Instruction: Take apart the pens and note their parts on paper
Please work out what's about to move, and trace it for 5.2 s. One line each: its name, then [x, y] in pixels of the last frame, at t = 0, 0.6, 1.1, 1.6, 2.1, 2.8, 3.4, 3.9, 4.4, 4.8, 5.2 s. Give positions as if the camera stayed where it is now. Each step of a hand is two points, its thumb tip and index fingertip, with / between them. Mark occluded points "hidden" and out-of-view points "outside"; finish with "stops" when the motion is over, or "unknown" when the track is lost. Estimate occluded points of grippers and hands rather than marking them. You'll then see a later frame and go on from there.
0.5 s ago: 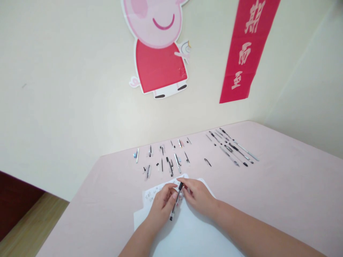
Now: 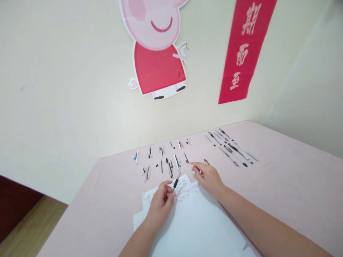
clear pen with black grip: [173, 191] [175, 190] [174, 191] [174, 191] [175, 191] [174, 192] [174, 192] [175, 191] [169, 186] [170, 180] [203, 146]
pen cap with black clip: [206, 161] [207, 160] [205, 163] [189, 175] [186, 179] [184, 182] [183, 183] [184, 181] [157, 171] [158, 167] [199, 138]
left hand: [173, 193]/[172, 184] [174, 194]/[173, 185] [173, 194]/[174, 186] [174, 194]/[175, 186] [175, 196]/[176, 188] [174, 195]/[176, 189] [173, 196]/[176, 191] [175, 195]/[177, 189] [168, 185]/[168, 180] [169, 186]/[168, 178] [174, 189]/[173, 184]
right hand: [197, 170]/[190, 164] [208, 161]/[204, 159] [206, 163]/[201, 161] [189, 172]/[187, 168] [186, 175]/[185, 172] [184, 180]/[183, 178] [184, 181]/[183, 181] [184, 180]/[181, 176] [176, 197]/[176, 198] [180, 193]/[179, 191] [210, 155]/[208, 155]

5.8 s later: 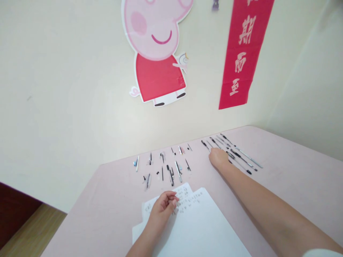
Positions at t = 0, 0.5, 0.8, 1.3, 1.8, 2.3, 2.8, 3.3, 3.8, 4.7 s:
left hand: [176, 200]/[176, 195] [177, 200]/[176, 196] [177, 201]/[177, 196] [179, 203]/[179, 199] [179, 203]/[180, 199] [179, 203]/[180, 200] stops
right hand: [213, 153]/[213, 154] [208, 153]/[210, 153] [195, 175]/[197, 179] [194, 179]/[197, 184] [194, 179]/[198, 184] [194, 179]/[198, 185] [198, 163]/[195, 164] [188, 152]/[186, 146] [191, 153]/[188, 149] [199, 170]/[194, 165]

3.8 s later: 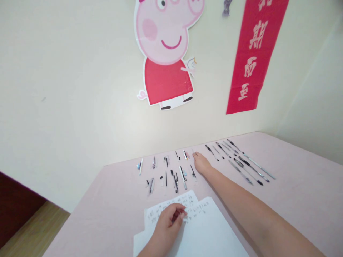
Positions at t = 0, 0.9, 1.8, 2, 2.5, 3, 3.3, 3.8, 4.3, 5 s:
black ink refill: [195, 153] [195, 153] [204, 157] [207, 158] [206, 176] [204, 176] [195, 189] [192, 197] [179, 204] [179, 211]
clear pen barrel: hidden hidden hidden hidden hidden hidden [181, 205] [165, 198] [161, 199] [162, 199]
left hand: [182, 214]/[185, 210] [183, 216]/[186, 212] [183, 215]/[186, 213] [183, 215]/[186, 212] [179, 209]/[183, 208] [177, 207]/[180, 208] [181, 211]/[183, 207] [172, 201]/[174, 203] [162, 197]/[163, 197] [160, 196]/[161, 197]
right hand: [196, 159]/[193, 154] [205, 177]/[200, 172] unknown

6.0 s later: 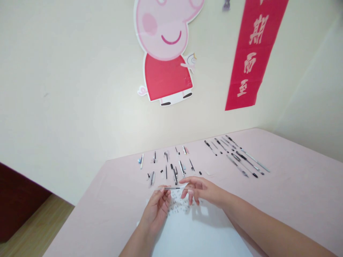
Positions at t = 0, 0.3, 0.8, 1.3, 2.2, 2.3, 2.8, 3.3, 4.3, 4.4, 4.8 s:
black ink refill: [173, 188] [170, 188] [165, 191] stops
small black pen end plug: [200, 173] [200, 173] [200, 173] [200, 173] [200, 173] [201, 172] [201, 173] [191, 180] [185, 189] stops
left hand: [165, 190]/[165, 188] [165, 190]/[165, 187] [169, 191]/[168, 189] stops
right hand: [187, 193]/[179, 184] [188, 189]/[184, 187] [185, 194]/[185, 192] [184, 195]/[186, 193] [204, 172]/[201, 171] [202, 173]/[200, 174] [203, 173]/[201, 174] [195, 182]/[189, 181] [188, 192]/[185, 191] stops

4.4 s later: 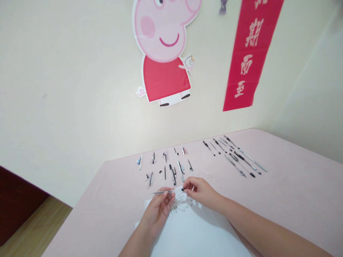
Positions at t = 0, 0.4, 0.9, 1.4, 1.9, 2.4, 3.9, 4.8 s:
black ink refill: [162, 192] [163, 193] [163, 192] [168, 185] [168, 188] stops
clear pen barrel: [166, 191] [166, 192] [167, 192] [171, 184] [172, 187] stops
small black pen end plug: [183, 189] [184, 189] [184, 187] [188, 180] stops
left hand: [168, 193]/[168, 189] [169, 193]/[169, 190] [171, 193]/[170, 189] [174, 185]/[174, 181] [176, 187]/[175, 183] stops
right hand: [187, 192]/[184, 191] [185, 191]/[184, 191] [185, 190]/[184, 190] [186, 180]/[189, 185] [187, 177]/[189, 188] [186, 180]/[192, 191] [187, 178]/[192, 191] [186, 181]/[191, 188]

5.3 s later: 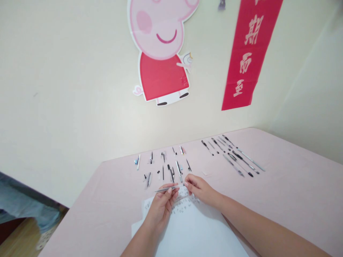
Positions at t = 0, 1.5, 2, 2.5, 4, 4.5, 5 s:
black ink refill: [166, 189] [165, 191] [165, 190] [170, 190] [191, 177] [203, 192] [200, 197]
clear pen barrel: [169, 188] [169, 190] [169, 189] [173, 194] [194, 176] [206, 191] [202, 194]
small black pen end plug: [184, 184] [186, 185] [185, 185] [182, 206] [205, 174] [217, 184] [210, 186]
left hand: [173, 188]/[172, 185] [173, 190]/[174, 187] [172, 189]/[173, 186] [172, 188]/[175, 195] [176, 202]/[182, 201] [181, 219]/[194, 217] [181, 217]/[193, 215]
right hand: [184, 182]/[188, 188] [185, 181]/[191, 191] [184, 180]/[189, 190] [184, 191]/[174, 182] [186, 179]/[185, 187] [192, 196]/[194, 199] [193, 204]/[194, 206]

